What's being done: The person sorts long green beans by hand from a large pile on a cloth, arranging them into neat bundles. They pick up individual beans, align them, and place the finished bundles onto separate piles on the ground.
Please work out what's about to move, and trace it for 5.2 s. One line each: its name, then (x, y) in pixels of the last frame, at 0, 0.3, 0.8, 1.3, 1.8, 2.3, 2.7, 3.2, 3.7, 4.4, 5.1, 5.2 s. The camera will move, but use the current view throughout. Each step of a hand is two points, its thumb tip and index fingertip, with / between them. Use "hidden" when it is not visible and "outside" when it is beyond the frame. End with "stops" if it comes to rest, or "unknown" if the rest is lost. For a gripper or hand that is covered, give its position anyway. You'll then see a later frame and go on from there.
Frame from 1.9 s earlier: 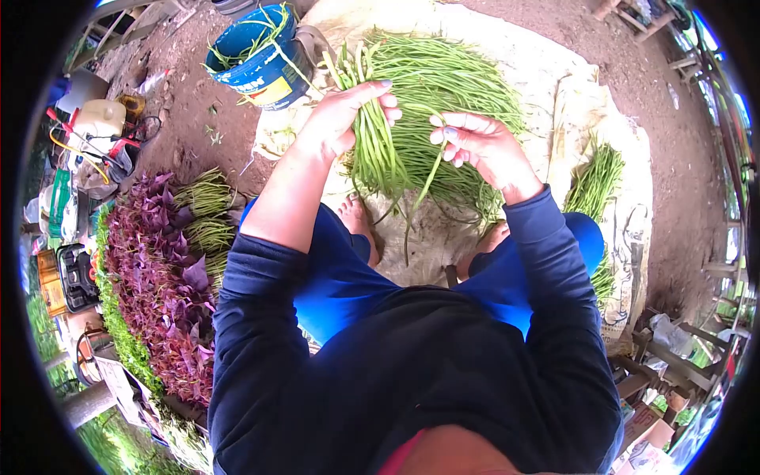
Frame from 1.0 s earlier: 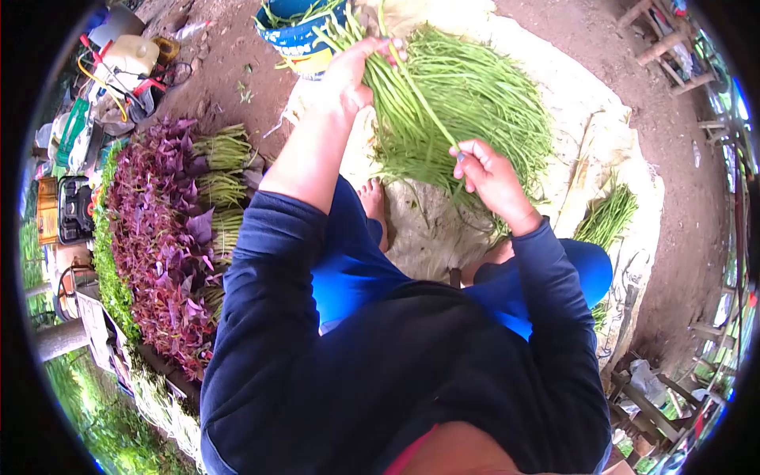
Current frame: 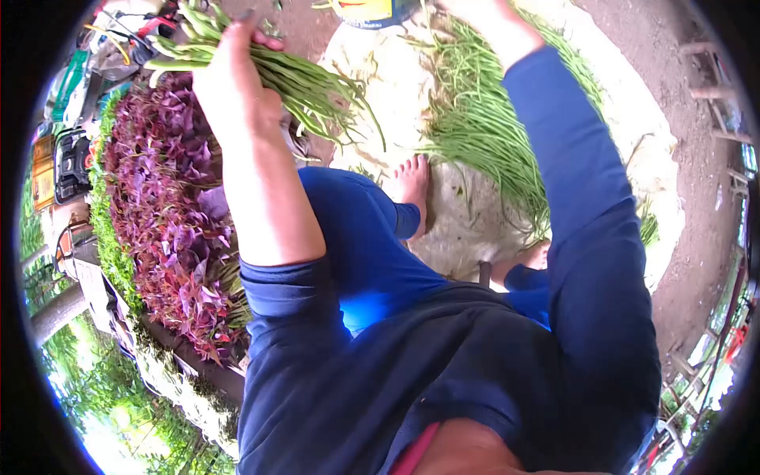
bunch of long green beans: (285, 78) (295, 80) (332, 66) (416, 70) (574, 177) (609, 195) (581, 192) (581, 183) (595, 223) (543, 137) (434, 58) (420, 57)
single long green bean: hidden hidden hidden (459, 169) (587, 140) (599, 173) (676, 210) (598, 205) hidden hidden hidden hidden
left hand: (246, 20)/(246, 25) (248, 16)/(249, 20) outside outside (608, 174)/(611, 158) (644, 194)/(642, 180) (633, 161)/(629, 153) (631, 141)/(628, 133) (645, 217)/(646, 200) outside outside outside
right hand: outside (405, 152)/(407, 150) (443, 164)/(445, 156) (477, 167)/(475, 162) (596, 153)/(595, 142) (610, 187)/(606, 177) (664, 213)/(659, 196) (581, 231)/(592, 208) (676, 154)/(639, 127) (552, 232)/(542, 214) (574, 210)/(564, 205) (589, 204)/(578, 196)

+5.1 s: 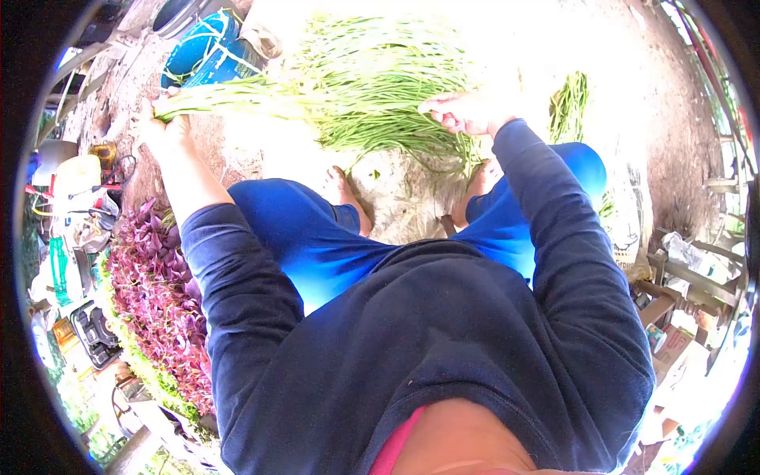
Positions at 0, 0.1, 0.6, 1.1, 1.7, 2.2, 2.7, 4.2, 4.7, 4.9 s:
bunch of long green beans: (255, 99) (238, 107) (344, 94) (313, 75) (299, 82) (330, 78) (349, 98) (361, 80) outside outside
left hand: (147, 98)/(157, 95) (154, 90)/(162, 89) (330, 39)/(338, 27) (204, 30)/(213, 29) (174, 65)/(181, 63) (204, 68)/(210, 68) (247, 87)/(255, 87) (326, 0)/(325, 16) unknown
right hand: (428, 107)/(420, 111) (430, 90)/(417, 93) outside (369, 123)/(352, 116) (415, 130)/(402, 136) (490, 100)/(479, 91) (502, 102)/(500, 106) (600, 193)/(612, 181) (462, 41)/(415, 77) (478, 63)/(427, 103)

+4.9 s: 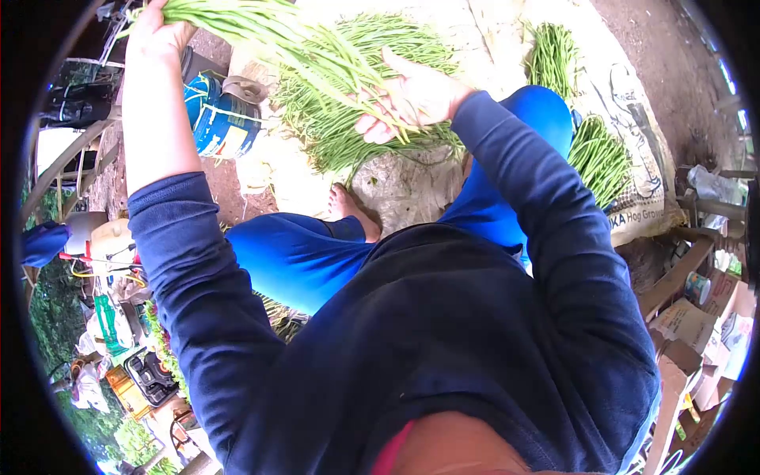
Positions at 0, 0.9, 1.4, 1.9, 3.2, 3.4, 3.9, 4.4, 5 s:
bunch of long green beans: (285, 38) (256, 85) (266, 98) (266, 97) (227, 160) (244, 150) (269, 137) (325, 117) (379, 136)
single long green bean: hidden (338, 79) outside hidden hidden hidden hidden hidden hidden
left hand: outside (154, 101)/(156, 102) (189, 103)/(194, 106) (191, 93)/(199, 94) (171, 149)/(179, 152) (164, 149)/(170, 149) (176, 140)/(183, 143) (228, 130)/(238, 130) (322, 164)/(324, 163)
right hand: (384, 55)/(353, 106) (424, 77)/(405, 64) outside (585, 212)/(584, 206) (163, 99)/(167, 96) (204, 136)/(215, 155) (303, 104)/(310, 151) (392, 95)/(399, 108) (407, 88)/(423, 93)

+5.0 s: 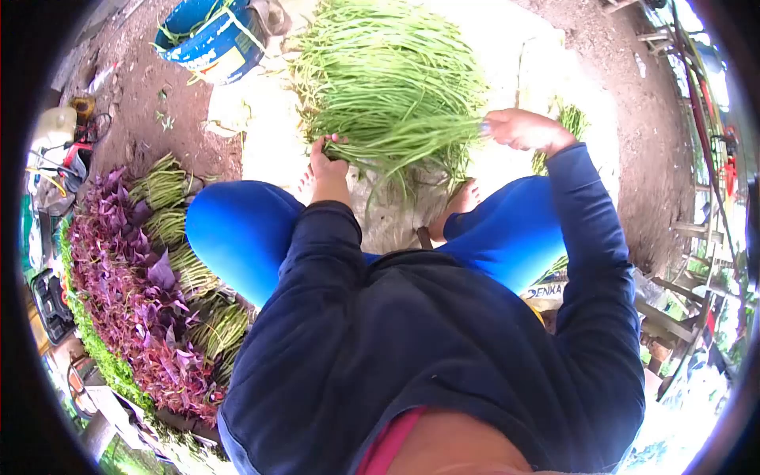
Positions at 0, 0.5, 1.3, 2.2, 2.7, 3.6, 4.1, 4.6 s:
bunch of long green beans: (398, 140) (381, 151) (237, 62) (267, 230) (268, 205) (268, 205) (268, 205) hidden
thick bunch of long green beans: hidden hidden hidden hidden hidden (364, 97) (410, 69) (580, 96)
left hand: (319, 138)/(323, 138) (327, 140)/(329, 140) (138, 30)/(159, 46) (272, 248)/(263, 249) (184, 201)/(170, 200) (366, 103)/(368, 98) (381, 118)/(372, 104) (382, 123)/(371, 104)
right hand: (486, 129)/(493, 140) (618, 103)/(618, 111) (559, 164)/(573, 159) (371, 145)/(366, 114) (369, 133)/(362, 102) (370, 110)/(378, 93) (405, 93)/(409, 85) (586, 79)/(598, 60)

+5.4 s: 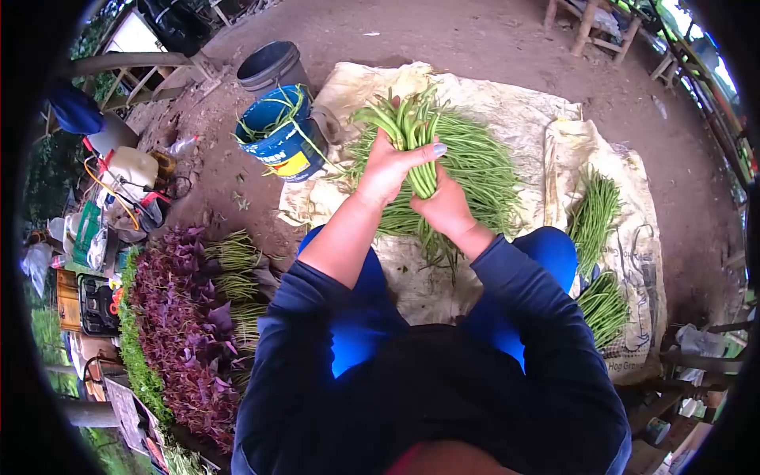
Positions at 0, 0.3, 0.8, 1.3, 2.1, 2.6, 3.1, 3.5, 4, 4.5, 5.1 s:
thick bunch of long green beans: (419, 166) (413, 182) (420, 189) (404, 106) (362, 49) (353, 57) (367, 74) (337, 91) (364, 110) (387, 127) (374, 135)
left hand: (438, 150)/(407, 109) (423, 143)/(416, 121) (430, 164)/(427, 142) outside outside outside outside outside unknown
right hand: (416, 197)/(428, 169) (428, 141)/(444, 120) (447, 103)/(451, 79) (443, 106)/(401, 114) (474, 113)/(438, 106) (463, 102)/(458, 81) (421, 103)/(410, 93) (430, 145)/(417, 134) unknown

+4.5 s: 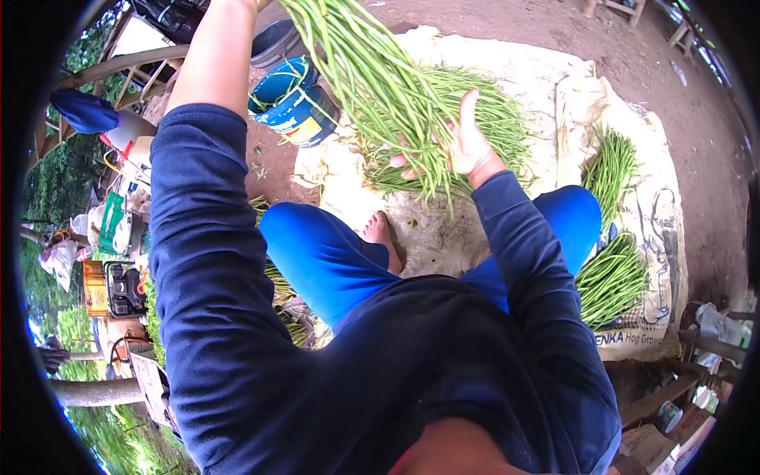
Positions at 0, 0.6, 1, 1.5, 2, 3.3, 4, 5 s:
thick bunch of long green beans: (370, 77) (355, 84) (381, 106) (412, 169) (411, 176) (411, 226) (409, 228) (403, 223)
small bunch of long green beans: hidden hidden hidden hidden hidden (676, 181) (600, 300) (592, 304)
left hand: outside outside (290, 81)/(288, 80) (354, 183)/(366, 170) (360, 193)/(368, 186) (373, 190)/(374, 199) (373, 190)/(374, 198) (375, 178)/(376, 188)
right hand: (476, 92)/(403, 108) (429, 159)/(418, 153) (472, 141)/(475, 136) (459, 146)/(473, 145) (472, 141)/(482, 140) (722, 188)/(725, 195) (584, 317)/(578, 323) (586, 326)/(594, 317)

